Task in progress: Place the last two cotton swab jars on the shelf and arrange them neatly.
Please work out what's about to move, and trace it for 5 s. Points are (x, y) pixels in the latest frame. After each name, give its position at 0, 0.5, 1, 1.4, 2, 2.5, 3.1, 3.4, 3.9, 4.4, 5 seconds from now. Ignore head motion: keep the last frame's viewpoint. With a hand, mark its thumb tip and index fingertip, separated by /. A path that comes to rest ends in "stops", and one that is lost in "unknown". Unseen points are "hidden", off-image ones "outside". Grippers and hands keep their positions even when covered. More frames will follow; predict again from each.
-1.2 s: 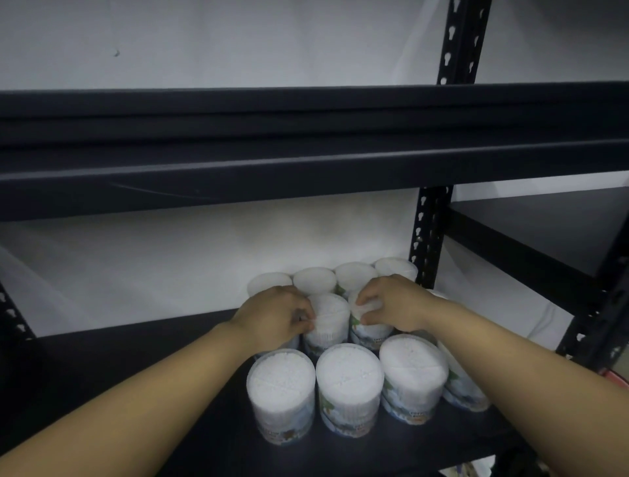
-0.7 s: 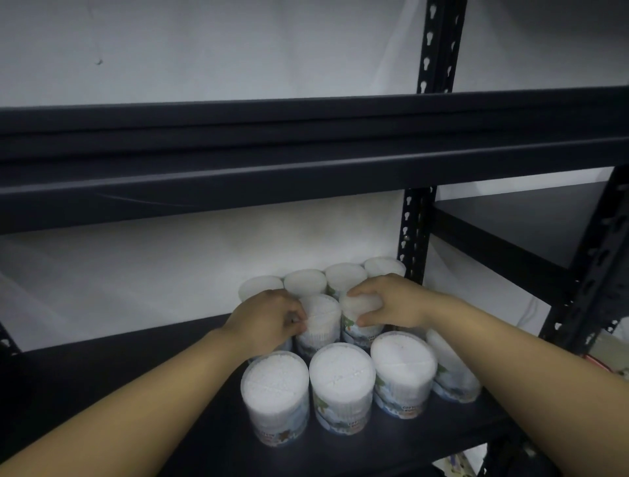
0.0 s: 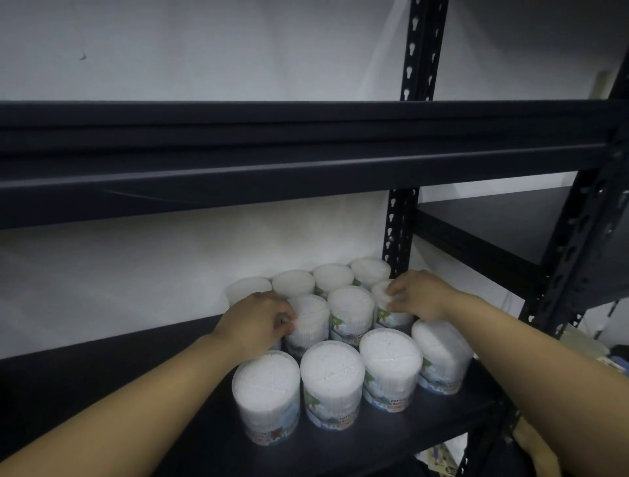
clear cotton swab jar: (267, 397) (267, 397) (267, 397) (267, 397) (271, 393) (270, 384) (267, 382) (265, 381) (266, 381) (269, 384) hidden
clear cotton swab jar: (332, 385) (332, 385) (332, 385) (332, 385) (329, 381) (325, 369) stops
left hand: (293, 322)/(295, 316) (294, 321)/(294, 304) (283, 301)/(258, 302) (263, 342)/(261, 327) (259, 424)/(255, 394) (260, 413)/(259, 381) (257, 408)/(255, 379) (258, 410)/(254, 379) (259, 408)/(256, 378) (296, 376)/(291, 349) (323, 376)/(316, 363)
right hand: (386, 309)/(389, 295) (360, 290)/(364, 286) (327, 284)/(344, 299) (327, 320)/(325, 311) (333, 404)/(329, 379) (325, 389)/(324, 363) (321, 382)/(318, 357) (321, 382)/(318, 358) (324, 382)/(318, 358) (352, 344)/(351, 318) (393, 373)/(390, 355)

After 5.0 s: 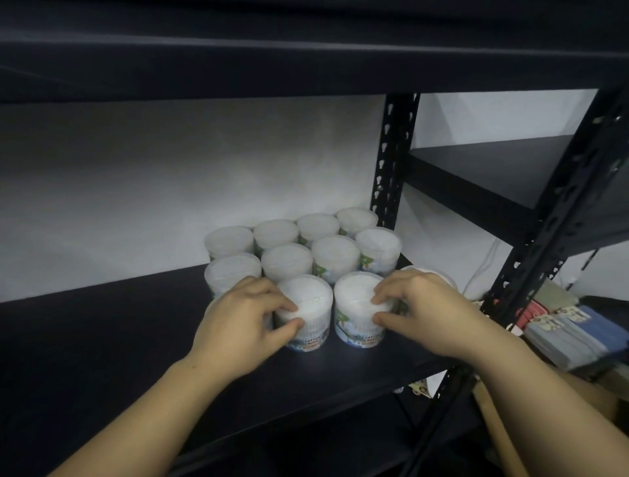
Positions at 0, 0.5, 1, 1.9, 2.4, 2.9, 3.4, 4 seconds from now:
clear cotton swab jar: hidden hidden hidden hidden hidden (263, 334) (260, 332) (244, 334)
clear cotton swab jar: (360, 309) (352, 298) (354, 300) (355, 299) (355, 299) (355, 299) (355, 299) (353, 307)
clear cotton swab jar: (425, 295) (425, 295) (425, 295) (401, 291) (402, 288) (413, 285) (409, 284) (415, 297)
left hand: (302, 322)/(295, 310) (298, 321)/(292, 310) (300, 322)/(294, 311) (298, 324)/(292, 311) (300, 326)/(293, 313) (308, 325)/(302, 310) (309, 324)/(296, 302) (235, 320)/(230, 292)
right hand: (374, 319)/(371, 302) (353, 310)/(353, 280) (360, 310)/(350, 285) (401, 289)/(397, 275) (393, 283)/(393, 272) (379, 300)/(399, 282) (378, 295)/(395, 281) (326, 312)/(345, 278)

